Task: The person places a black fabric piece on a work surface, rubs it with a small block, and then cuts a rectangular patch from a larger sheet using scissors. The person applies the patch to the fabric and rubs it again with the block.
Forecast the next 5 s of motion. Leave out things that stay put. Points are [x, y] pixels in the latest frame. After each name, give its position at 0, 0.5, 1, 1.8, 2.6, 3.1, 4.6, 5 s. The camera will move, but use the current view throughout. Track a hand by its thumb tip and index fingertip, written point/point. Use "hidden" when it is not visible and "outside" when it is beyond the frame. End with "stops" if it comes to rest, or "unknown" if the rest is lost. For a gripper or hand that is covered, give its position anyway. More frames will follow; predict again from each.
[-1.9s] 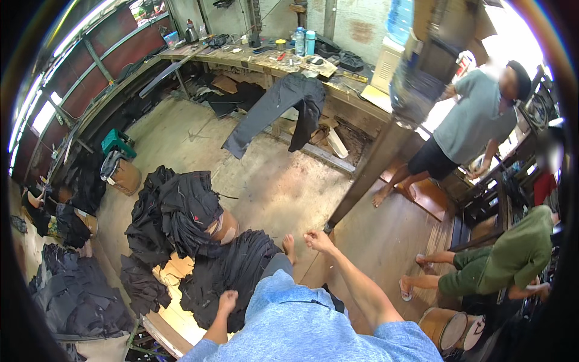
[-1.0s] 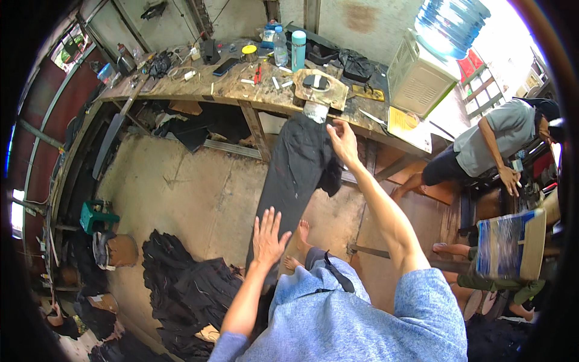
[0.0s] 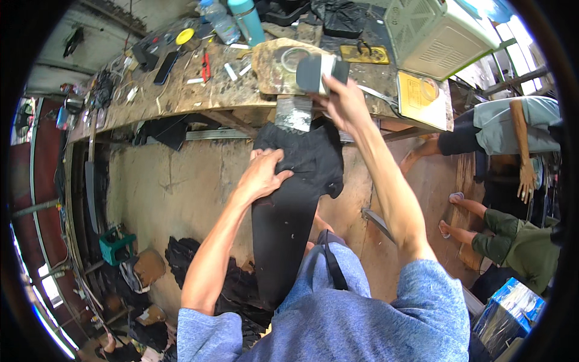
black trousers: [291, 190] [291, 195] [287, 199] [291, 200] [291, 200] [291, 195] [296, 202] [284, 211]
grey rubbing block with white strap: [321, 73] [342, 170] [270, 204] [274, 265] [285, 236] [287, 254] [273, 272] [297, 170]
left hand: [290, 175]/[277, 165] [300, 165]/[280, 152] [304, 159]/[278, 145] [306, 159]/[281, 145] [305, 157]/[276, 147] [304, 157]/[276, 148] [308, 152]/[284, 138] [243, 253]/[234, 248]
right hand: [325, 75]/[319, 67] [361, 159]/[346, 155] [281, 215]/[267, 205] [287, 270]/[272, 262] [296, 245]/[283, 236] [293, 263]/[286, 251] [279, 283]/[273, 270] [293, 163]/[296, 156]

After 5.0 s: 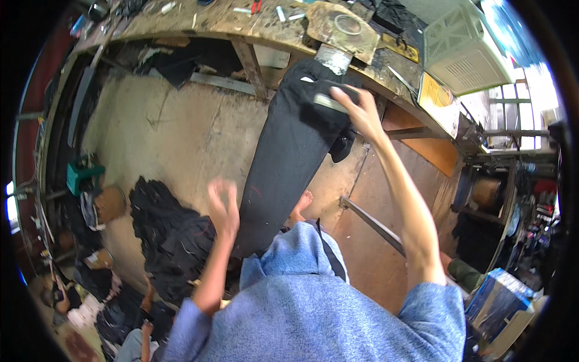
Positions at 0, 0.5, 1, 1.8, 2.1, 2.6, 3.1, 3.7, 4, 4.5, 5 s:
black trousers: [291, 149] [265, 196] [289, 152] [294, 140] [294, 136] [295, 145] [297, 140] [301, 134] [299, 138] [295, 142] [287, 149]
grey rubbing block with white strap: [330, 101] [294, 199] [351, 179] [287, 182] [289, 157] [265, 178] [244, 192] [252, 188] [266, 181] [270, 225] [318, 121]
left hand: [232, 184]/[221, 178] [239, 285]/[226, 282] [317, 145]/[335, 132] [341, 129]/[355, 116] [343, 129]/[358, 115] [346, 129]/[360, 115] [342, 131]/[359, 118] [342, 131]/[357, 116] [343, 131]/[357, 117] [344, 129]/[360, 114] [243, 213]/[237, 212]
right hand: [330, 92]/[326, 95] [287, 198]/[296, 192] [367, 169]/[352, 168] [289, 193]/[287, 178] [286, 174]/[290, 156] [258, 192]/[264, 171] [240, 206]/[242, 185] [253, 189]/[253, 170] [260, 195]/[262, 176] [266, 234]/[262, 226] [313, 108]/[329, 105]

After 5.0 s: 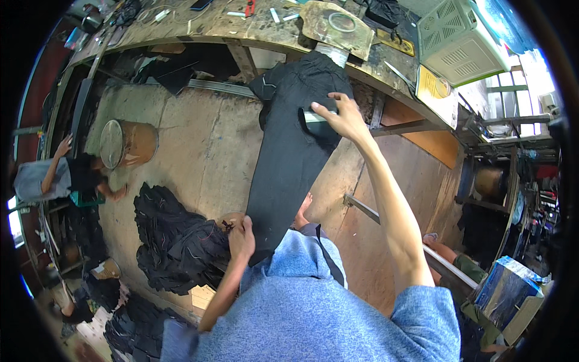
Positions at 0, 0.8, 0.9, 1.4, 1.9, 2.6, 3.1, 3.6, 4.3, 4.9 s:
black trousers: [289, 149] [293, 184] [299, 154] [303, 129] [302, 129] [298, 134] [303, 134] [303, 139] [288, 160] [272, 189]
grey rubbing block with white strap: [318, 119] [294, 153] [291, 158] [274, 182] [272, 175] [287, 208] [306, 206] [306, 200] [293, 123] [304, 179]
left hand: [249, 216]/[243, 215] [275, 138]/[260, 134] [285, 92]/[276, 94] [325, 100]/[338, 83] [326, 98]/[339, 81] [325, 97]/[338, 80] [325, 98]/[338, 82] [326, 98]/[338, 81] [252, 245]/[241, 242] [278, 241]/[275, 216]
right hand: [313, 107]/[329, 103] [338, 175]/[347, 166] [352, 135]/[360, 129] [270, 195]/[261, 178] [276, 192]/[269, 175] [288, 221]/[281, 203] [305, 217]/[296, 196] [305, 208]/[301, 202] [278, 117]/[298, 106] [298, 174]/[308, 169]

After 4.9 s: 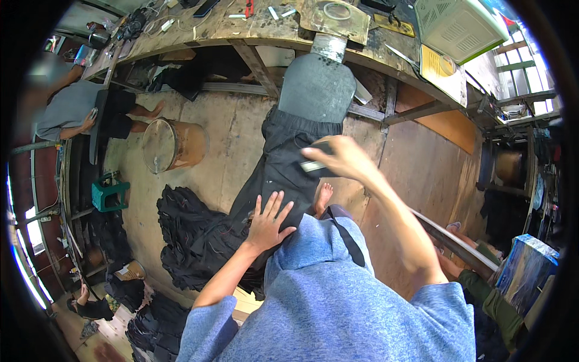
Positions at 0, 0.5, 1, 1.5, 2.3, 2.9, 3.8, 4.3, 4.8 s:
black trousers: [285, 176] [294, 132] [298, 121] [306, 111] [309, 123] [305, 99] [300, 116] [298, 133] [295, 130]
grey rubbing block with white strap: [315, 163] [322, 100] [329, 80] [286, 135] [284, 197] [364, 119] [353, 107] [367, 117] [348, 110]
left hand: [294, 229]/[291, 204] [333, 182]/[332, 152] [323, 139]/[315, 112] [346, 97]/[336, 72] [348, 97]/[339, 73] [336, 90]/[334, 91] [334, 69]/[343, 99] [336, 73]/[346, 102] [315, 73]/[337, 96]
right hand: [307, 157]/[319, 154] [312, 79]/[320, 94] [317, 59]/[316, 77] [290, 146]/[284, 133] [283, 211]/[280, 193] [390, 109]/[368, 109] [347, 63]/[342, 55] [334, 114]/[329, 114] [317, 43]/[313, 53]

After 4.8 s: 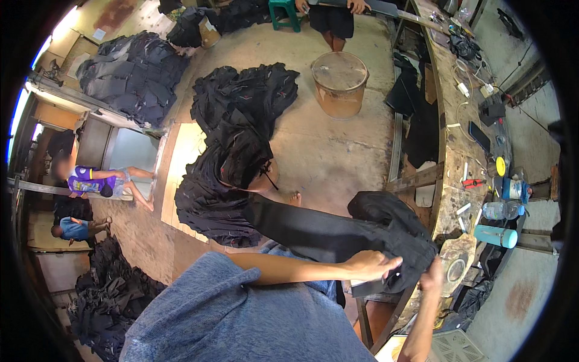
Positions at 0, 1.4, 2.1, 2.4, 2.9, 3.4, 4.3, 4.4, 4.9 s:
black trousers: [353, 235] [359, 242] [358, 244] [354, 243] [348, 244] [344, 244] [288, 218] [253, 200] [291, 238]
grey rubbing block with white strap: [366, 286] [354, 230] [291, 232] [325, 235] [318, 237] [321, 232] [287, 226] [236, 219] [300, 269]
left hand: [400, 262]/[379, 275] [376, 277]/[408, 283] [377, 277]/[407, 281] [377, 276]/[406, 280] [378, 276]/[407, 280] [380, 276]/[408, 280] [217, 188]/[216, 181] [191, 182]/[189, 174] [249, 211]/[252, 200]
right hand: [431, 250]/[422, 245] [333, 229]/[349, 228] [279, 230]/[294, 221] [303, 234]/[321, 234] [297, 237]/[316, 236] [304, 232]/[322, 231] [309, 222]/[325, 235] [235, 212]/[249, 219] [304, 263]/[306, 269]

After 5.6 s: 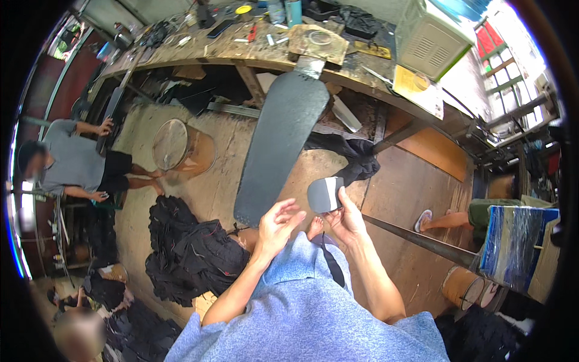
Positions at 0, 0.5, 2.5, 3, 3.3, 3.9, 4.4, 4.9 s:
grey rubbing block with white strap: [326, 195] [266, 188] [245, 37] [245, 37] [245, 37] [245, 37] [245, 37] hidden
black hard case: [321, 10] [321, 10] [321, 10] [306, 5] [313, 0] [316, 1] outside outside
left hand: [302, 216]/[294, 204] [251, 184]/[258, 188] [219, 43]/[210, 46] [188, 88]/[181, 91] [194, 109]/[190, 112] [198, 99]/[196, 99] [209, 31]/[210, 27] outside
right hand: [344, 188]/[331, 189] [288, 187]/[280, 191] unknown

